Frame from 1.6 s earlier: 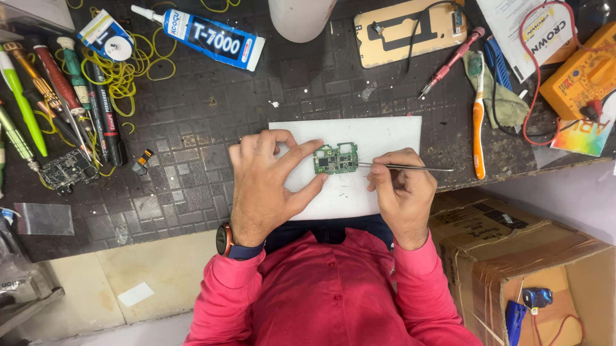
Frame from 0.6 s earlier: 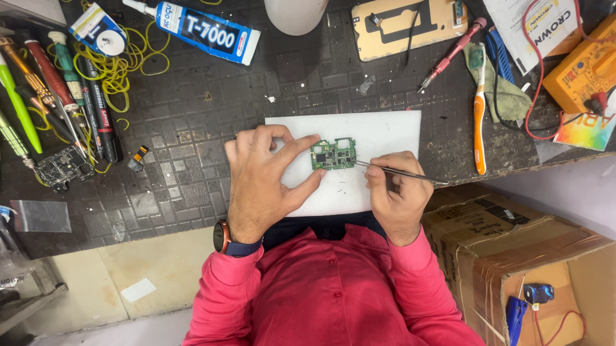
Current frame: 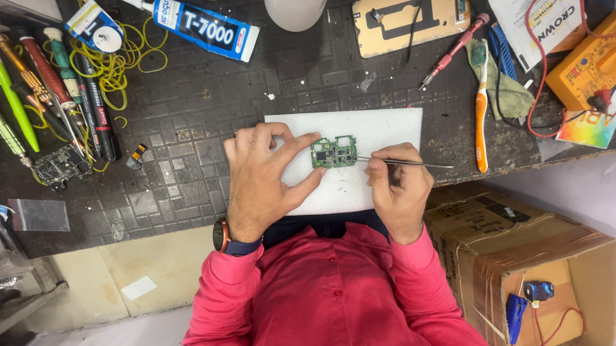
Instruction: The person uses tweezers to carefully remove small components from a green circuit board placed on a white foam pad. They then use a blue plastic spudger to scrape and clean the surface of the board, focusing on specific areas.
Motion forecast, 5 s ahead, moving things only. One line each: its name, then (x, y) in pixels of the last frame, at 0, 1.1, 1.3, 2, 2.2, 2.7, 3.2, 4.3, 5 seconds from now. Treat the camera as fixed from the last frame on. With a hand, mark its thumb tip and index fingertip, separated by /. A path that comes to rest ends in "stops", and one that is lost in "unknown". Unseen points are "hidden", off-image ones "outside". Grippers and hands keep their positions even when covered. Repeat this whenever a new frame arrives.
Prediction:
metal tweezers: (404, 162) (398, 167) (394, 174) (398, 170) (397, 168) (399, 164) (402, 164) stops
right hand: (372, 158)/(381, 155) (361, 163)/(370, 156) (359, 166)/(369, 160) (360, 164)/(370, 156) (360, 164)/(369, 156) (365, 159)/(371, 156) (370, 158)/(374, 154) stops

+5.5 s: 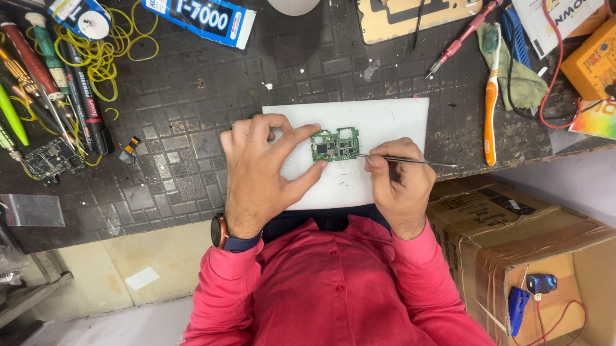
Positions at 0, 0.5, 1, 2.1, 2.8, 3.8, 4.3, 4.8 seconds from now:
metal tweezers: (407, 161) (408, 154) (402, 171) (394, 164) (395, 163) (393, 164) (388, 162) (388, 163)
right hand: (371, 152)/(377, 151) (373, 149)/(378, 151) (365, 157)/(374, 155) (357, 160)/(365, 150) stops

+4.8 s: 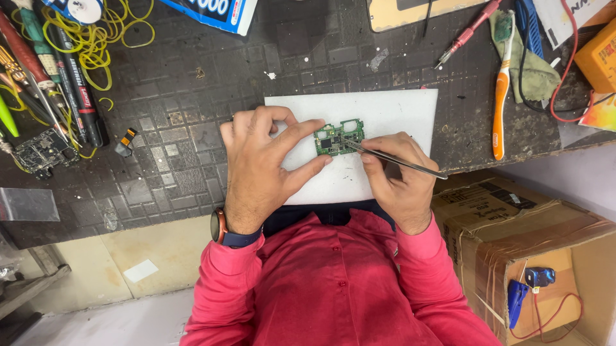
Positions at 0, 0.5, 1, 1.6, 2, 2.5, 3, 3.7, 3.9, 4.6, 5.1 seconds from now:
metal tweezers: (395, 160) (396, 156) (403, 152) (418, 149) (417, 148) (420, 144) (422, 143) (420, 144) (421, 143) (424, 142) (426, 142)
right hand: (363, 151)/(368, 142) (363, 151)/(366, 139) (370, 148)/(373, 137) (380, 141)/(385, 132) (383, 139)/(388, 130) (383, 137)/(388, 129) (384, 136)/(387, 130) (385, 136)/(385, 130) (385, 135)/(386, 130) (389, 135)/(389, 133) (389, 138)/(393, 130)

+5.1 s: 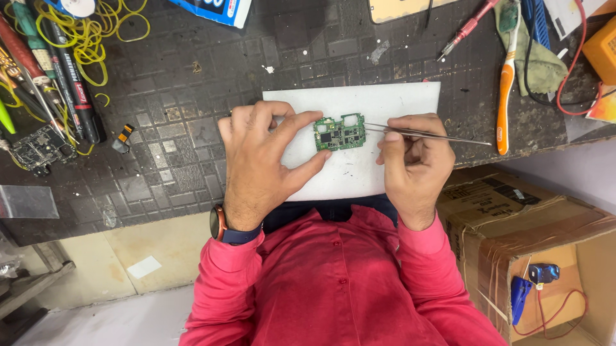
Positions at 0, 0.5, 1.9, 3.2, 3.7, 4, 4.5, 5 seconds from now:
green circuit board: (340, 133) (340, 133) (341, 133) (341, 133) (343, 135) (341, 135) (324, 129) (333, 130)
metal tweezers: (427, 135) (428, 137) (381, 127) (415, 131) (438, 123) (439, 125) (440, 123) (435, 125)
left hand: (326, 155)/(317, 116) (326, 154)/(318, 115) (323, 152)/(323, 120) (324, 152)/(322, 122) (331, 159)/(321, 122) (332, 160)/(318, 125) (305, 133)/(300, 133) (325, 145)/(316, 118)
right hand: (391, 131)/(394, 123) (392, 132)/(397, 125) (352, 131)/(351, 126) (384, 131)/(386, 127) (415, 123)/(411, 128) (416, 125)/(412, 128) (416, 125)/(412, 129) (410, 127)/(409, 125)

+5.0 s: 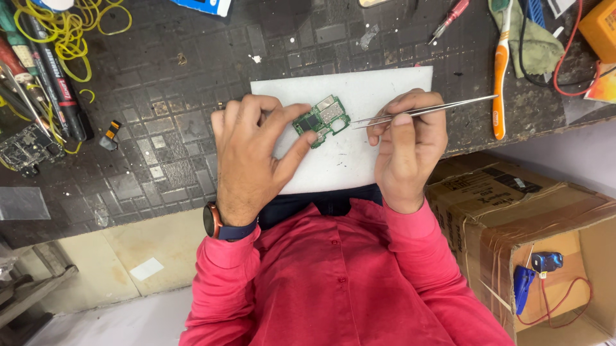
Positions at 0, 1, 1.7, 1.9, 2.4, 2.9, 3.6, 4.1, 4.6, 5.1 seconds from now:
metal tweezers: (424, 111) (396, 100) (406, 93) (399, 98) (405, 94) (397, 96) (395, 98) (397, 104) (420, 102) (403, 99)
left hand: (314, 136)/(303, 109) (317, 152)/(314, 115) stops
right hand: (399, 113)/(399, 111) (359, 102)/(362, 102) (365, 101)/(366, 99) (359, 103)/(360, 103) (362, 101)/(364, 99) (355, 103)/(356, 101) (352, 104)/(355, 106) (353, 104)/(355, 108) (377, 105)/(368, 102) (359, 104)/(359, 103)

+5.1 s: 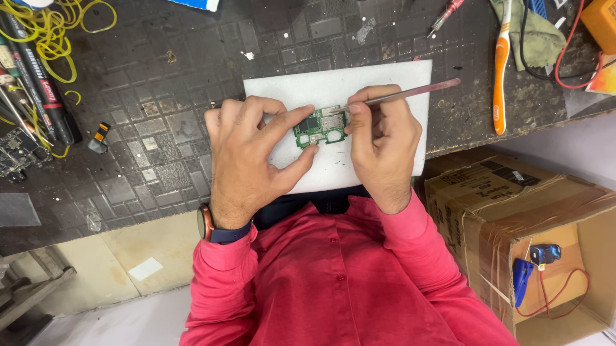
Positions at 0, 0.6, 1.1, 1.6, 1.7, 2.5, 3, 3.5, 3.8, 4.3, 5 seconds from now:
right hand: (356, 101)/(356, 100) (354, 98)/(355, 99) (347, 100)/(349, 100) (350, 103)/(353, 103) (348, 101)/(351, 101) (369, 102)/(362, 96) (361, 100)/(363, 96) (356, 102)/(358, 97) (350, 103)/(353, 103) (352, 100)/(355, 99) (359, 100)/(361, 97)

